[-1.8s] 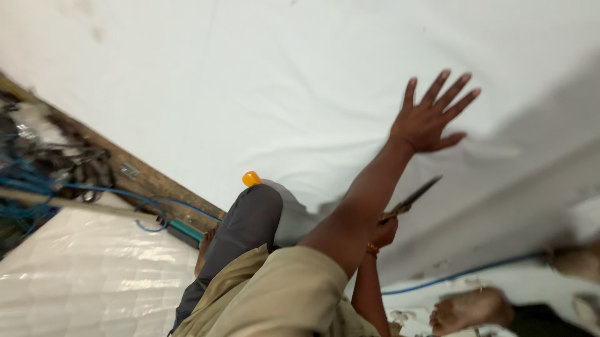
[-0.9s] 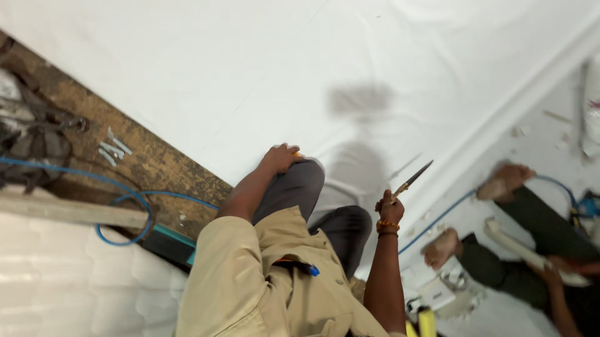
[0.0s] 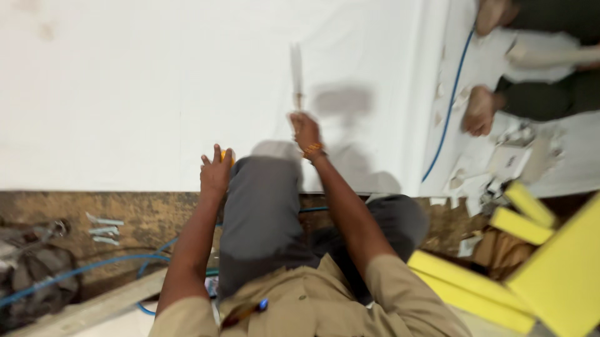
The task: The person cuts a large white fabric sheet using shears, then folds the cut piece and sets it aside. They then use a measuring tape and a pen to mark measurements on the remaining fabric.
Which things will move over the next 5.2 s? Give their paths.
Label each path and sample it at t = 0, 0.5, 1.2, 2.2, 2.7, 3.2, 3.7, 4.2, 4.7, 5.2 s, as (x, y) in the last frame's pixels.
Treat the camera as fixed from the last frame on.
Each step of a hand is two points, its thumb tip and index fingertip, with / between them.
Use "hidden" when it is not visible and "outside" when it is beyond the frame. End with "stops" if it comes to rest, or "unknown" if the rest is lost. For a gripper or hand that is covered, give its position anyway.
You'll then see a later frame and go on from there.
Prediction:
large brass-handled shears: (298, 95) (336, 120) (349, 183) (288, 117) (295, 117) (300, 125) (218, 223) (199, 223) (193, 218) (194, 214)
orange tape measure: (226, 155) (225, 161) (222, 162) hidden hidden (161, 185) (165, 187) hidden hidden hidden
left hand: (228, 161)/(232, 140) (226, 170)/(226, 149) (226, 174)/(223, 150) (177, 254)/(173, 247) (169, 248)/(171, 243) (172, 195)/(170, 187) (169, 192)/(172, 189) (172, 195)/(173, 191) stops
right hand: (288, 111)/(286, 109) (328, 113)/(321, 123) (338, 176)/(329, 180) (273, 131)/(277, 136) (272, 135)/(284, 140) (279, 142)/(292, 149) (218, 237)/(221, 256) (200, 232)/(195, 255) (191, 228)/(188, 253) (189, 227)/(190, 247)

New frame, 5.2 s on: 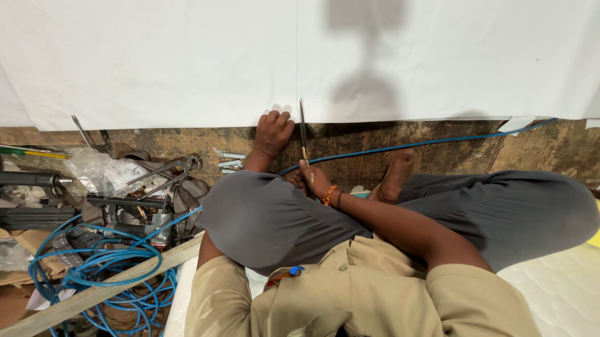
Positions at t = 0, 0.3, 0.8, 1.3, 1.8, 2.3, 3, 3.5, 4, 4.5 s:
large brass-handled shears: (304, 146) (303, 143) (302, 142) (301, 140) (301, 141) (301, 140) (301, 131) (299, 119) (300, 109) (301, 103)
right hand: (302, 159)/(303, 178) (299, 159)/(298, 174) (296, 157)/(297, 174) (295, 155)/(298, 174) (296, 156)/(299, 174) (295, 156)/(298, 173) (295, 147)/(299, 165) (293, 135)/(295, 148) (294, 127)/(295, 136) (294, 120)/(297, 129)

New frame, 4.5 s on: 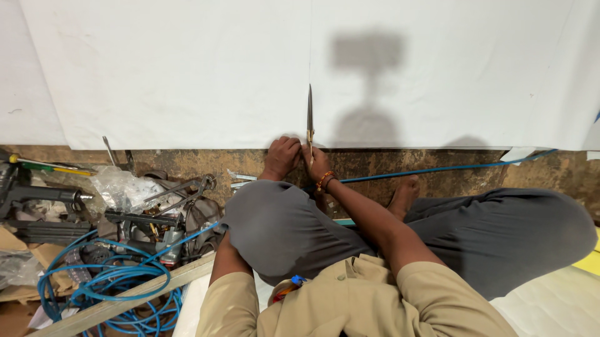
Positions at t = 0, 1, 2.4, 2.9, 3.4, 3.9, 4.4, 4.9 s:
large brass-handled shears: (310, 130) (310, 99) (311, 61) (311, 59) (335, 116) (344, 122) (323, 76) (315, 65)
left hand: (300, 151)/(299, 147) (300, 150)/(300, 145) (303, 148)/(303, 142) (305, 147)/(309, 128) (271, 101)/(267, 98) (304, 75)/(265, 36) (311, 91)/(274, 43) (310, 97)/(274, 47)
right hand: (304, 145)/(306, 154) (303, 110)/(304, 130) (303, 61)/(302, 91) (299, 62)/(306, 89) (322, 125)/(331, 139) (335, 139)/(346, 143) (317, 84)/(318, 106) (310, 72)/(309, 95)

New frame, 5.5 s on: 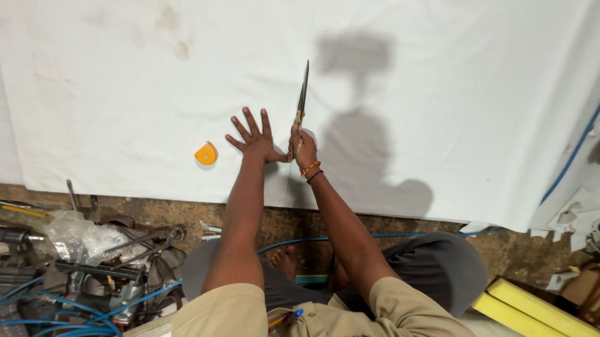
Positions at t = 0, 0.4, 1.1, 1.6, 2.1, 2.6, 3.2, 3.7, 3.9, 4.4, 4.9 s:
large brass-handled shears: (300, 113) (300, 114) (302, 96) (304, 81) (308, 61) (311, 47) (310, 53) (311, 47) (313, 37) (316, 28) (318, 5)
left hand: (290, 162)/(261, 110) (292, 162)/(262, 111) (293, 163)/(263, 114) (294, 165)/(262, 117) (293, 166)/(263, 118) (293, 166)/(263, 119) (287, 168)/(264, 131) outside outside outside outside
right hand: (293, 121)/(290, 142) (291, 124)/(291, 144) (293, 106)/(293, 128) (297, 90)/(295, 114) (303, 71)/(298, 96) (304, 52)/(300, 82) (303, 63)/(300, 86) (303, 57)/(302, 81) (307, 47)/(303, 71) (308, 34)/(305, 59) (310, 10)/(308, 38)

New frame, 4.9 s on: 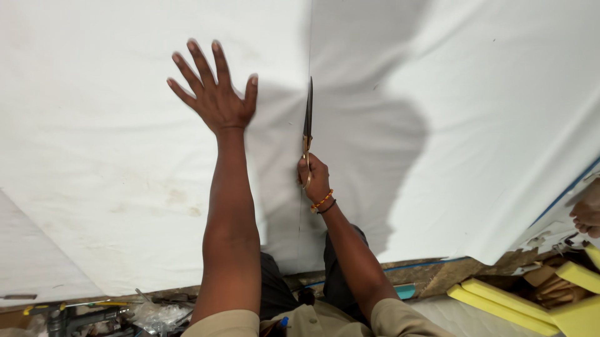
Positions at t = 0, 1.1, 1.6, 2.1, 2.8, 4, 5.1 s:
large brass-handled shears: (307, 139) (310, 93) (311, 74) (313, 56) (317, 6) outside outside
right hand: (301, 157)/(301, 171) (304, 115)/(304, 132) (305, 97)/(304, 117) (306, 76)/(304, 99) (310, 33)/(308, 63) outside/(313, 1) outside

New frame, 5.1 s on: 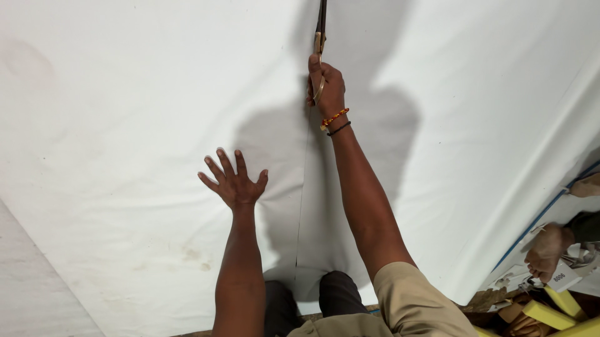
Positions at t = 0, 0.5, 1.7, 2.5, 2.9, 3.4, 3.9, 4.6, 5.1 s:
large brass-handled shears: (320, 37) (321, 11) (319, 9) (317, 28) (321, 1) (320, 2) outside outside outside
left hand: (265, 166)/(237, 149) (264, 166)/(237, 149) (255, 45)/(216, 11) (258, 22)/outside (258, 23)/outside stops
right hand: (313, 53)/(315, 84) (318, 27)/(314, 62) (309, 25)/(312, 62) (305, 45)/(307, 74) (313, 19)/(311, 51) (309, 19)/(312, 55) outside/(317, 20) outside outside

